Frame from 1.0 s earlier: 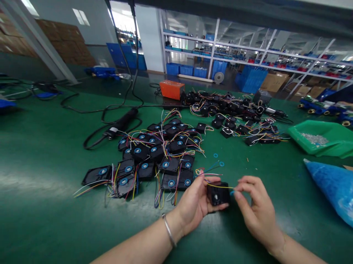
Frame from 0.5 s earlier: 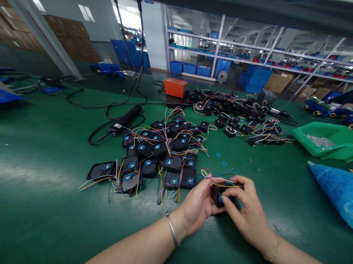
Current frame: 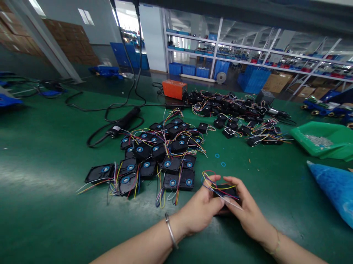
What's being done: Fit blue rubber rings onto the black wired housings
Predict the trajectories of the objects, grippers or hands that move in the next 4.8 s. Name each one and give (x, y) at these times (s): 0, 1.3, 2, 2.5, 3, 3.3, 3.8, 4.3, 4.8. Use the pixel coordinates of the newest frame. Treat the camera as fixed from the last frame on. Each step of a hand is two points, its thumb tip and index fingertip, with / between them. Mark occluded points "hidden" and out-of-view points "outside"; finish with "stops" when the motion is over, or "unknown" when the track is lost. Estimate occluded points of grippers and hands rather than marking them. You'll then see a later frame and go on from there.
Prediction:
black wired housing: (225, 198) (189, 131) (193, 141) stops
blue rubber ring: hidden (188, 129) (195, 140) stops
black wired housing: (228, 133) (228, 133) (229, 135) (214, 188) (218, 190) (214, 186) (212, 185) (211, 186) (212, 189)
blue rubber ring: (223, 164) (223, 164) (223, 164) (223, 164) (222, 164) (225, 176) (218, 185) stops
left hand: (229, 202)/(223, 181) (210, 179)/(212, 183) (212, 185)/(214, 188) (221, 200)/(216, 174) (223, 201)/(217, 180) (217, 197)/(213, 175) (220, 191)/(212, 176) (216, 189)/(211, 178) (211, 187)/(211, 178)
right hand: (226, 199)/(226, 181) (182, 132)/(191, 117) (226, 134)/(230, 132) (221, 179)/(218, 185) (223, 163)/(222, 165) (228, 172)/(227, 177) (222, 182)/(222, 189) (221, 182)/(220, 174) (217, 191)/(214, 182)

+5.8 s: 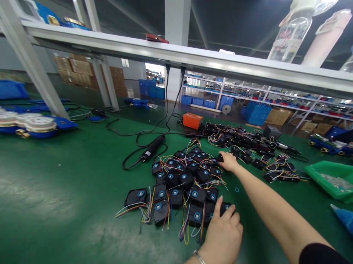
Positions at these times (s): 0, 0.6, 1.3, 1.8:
black wired housing: (220, 158) (243, 219) stops
blue rubber ring: (237, 189) (237, 189) (249, 195) (249, 219)
left hand: (242, 232)/(250, 234) (256, 228)/(246, 211) (250, 229)/(247, 215) (258, 229)/(251, 217)
right hand: (219, 155)/(220, 151) (258, 231)/(246, 200) (252, 193)/(252, 198) (259, 219)/(259, 224)

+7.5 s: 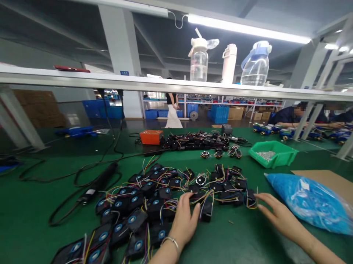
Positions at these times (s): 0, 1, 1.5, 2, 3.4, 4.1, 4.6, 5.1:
grey-faced wired housing: (207, 210) (208, 207) (206, 226) (211, 231) (225, 257) (227, 258) (230, 261) (182, 208)
blue rubber ring: hidden hidden hidden hidden (228, 257) (227, 256) (229, 257) (185, 203)
bunch of blue rubber rings: hidden hidden hidden (272, 201) (224, 214) stops
left hand: (196, 203)/(193, 194) (209, 212)/(208, 203) (195, 239)/(201, 215) (216, 242)/(215, 218) outside/(226, 241) outside/(226, 239) (226, 263)/(227, 240) (188, 211)/(183, 200)
right hand: (260, 207)/(254, 197) (307, 197)/(302, 188) (315, 197)/(315, 193) (281, 208)/(278, 202) (228, 247)/(226, 250) outside/(225, 252) outside/(223, 257) (236, 236)/(229, 229)

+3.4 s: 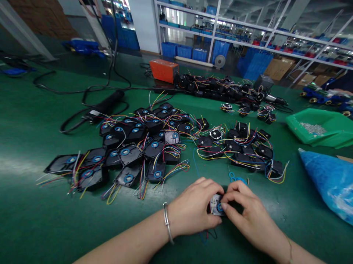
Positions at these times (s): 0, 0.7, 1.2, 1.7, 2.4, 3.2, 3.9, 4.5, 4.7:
grey-faced wired housing: (217, 205) (218, 206) (220, 208) (181, 154) (171, 138) stops
blue rubber ring: (220, 208) (221, 208) (222, 209) (185, 151) (180, 144) (174, 136) stops
black wired housing: (213, 152) (213, 152) (213, 152) (213, 152) (215, 168) (208, 186) (212, 189) (213, 193) (217, 199)
blue rubber ring: hidden hidden hidden hidden hidden hidden (232, 181) (218, 193) (218, 194)
left hand: (218, 221)/(225, 200) (219, 221)/(226, 198) (220, 220)/(226, 200) (186, 163)/(181, 149) (213, 190)/(210, 178) (213, 202)/(213, 180) (218, 206)/(217, 182) (217, 210)/(224, 183) (221, 201)/(226, 185)
right hand: (226, 206)/(223, 208) (226, 231)/(221, 208) (230, 236)/(218, 212) (239, 199)/(231, 189) (220, 167)/(223, 151) (233, 178)/(230, 178) (234, 178)/(235, 181) (222, 199)/(221, 200) (223, 197)/(225, 194)

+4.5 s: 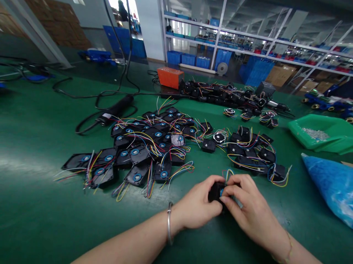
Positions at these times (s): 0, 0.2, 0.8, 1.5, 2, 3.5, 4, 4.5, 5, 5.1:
black wired housing: (217, 193) (221, 198) (223, 203) (198, 176) (193, 174) stops
blue rubber ring: (222, 192) (222, 192) hidden hidden (191, 169) stops
black wired housing: (242, 161) (242, 161) (242, 161) (246, 162) (231, 178) (218, 194) (218, 195) (222, 200) (222, 201) (210, 185)
blue rubber ring: hidden hidden hidden hidden hidden (224, 194) (224, 196) (222, 194) (214, 181) (213, 178)
left hand: (222, 209)/(228, 184) (226, 200)/(230, 185) (225, 193)/(230, 194) (202, 168)/(206, 166) (231, 202)/(227, 178) (227, 207)/(227, 187) (227, 205)/(228, 186) (226, 201)/(228, 185) (225, 193)/(232, 182) (213, 177)/(220, 171)
right hand: (226, 198)/(225, 199) (227, 197)/(229, 193) (224, 195)/(223, 186) (241, 171)/(239, 167) (240, 177)/(240, 163) (230, 192)/(229, 195) (230, 194)/(227, 197) (229, 193)/(228, 182) (230, 192)/(226, 181) (234, 191)/(233, 174)

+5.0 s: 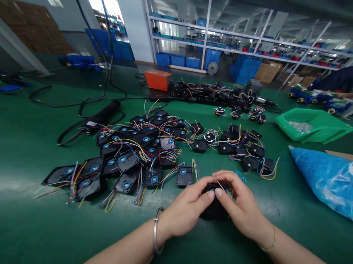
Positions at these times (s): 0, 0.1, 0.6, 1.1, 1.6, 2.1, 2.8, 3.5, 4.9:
black wired housing: (215, 202) (203, 187) (171, 151) stops
black wired housing: (200, 146) (200, 146) (200, 146) (209, 172) (211, 191) (212, 193) (213, 195) (217, 199) (201, 147)
blue rubber ring: hidden hidden hidden hidden (234, 174) (223, 188) (214, 188) hidden hidden
black wired housing: hidden hidden hidden (248, 164) (248, 164) (248, 164) (248, 164) (248, 164) (241, 169)
left hand: (215, 194)/(222, 182) (202, 180)/(209, 172) (157, 149)/(137, 133) (207, 186)/(207, 170) (211, 184)/(217, 186) (213, 188)/(215, 183) (214, 188)/(217, 183) (216, 195)/(220, 182) (213, 198)/(214, 175)
right hand: (220, 193)/(216, 182) (223, 191)/(222, 174) (205, 158)/(204, 142) (208, 182)/(212, 161) (239, 176)/(237, 176) (231, 185)/(227, 189) (220, 189)/(217, 187) (218, 194)/(215, 182) (236, 178)/(240, 164)

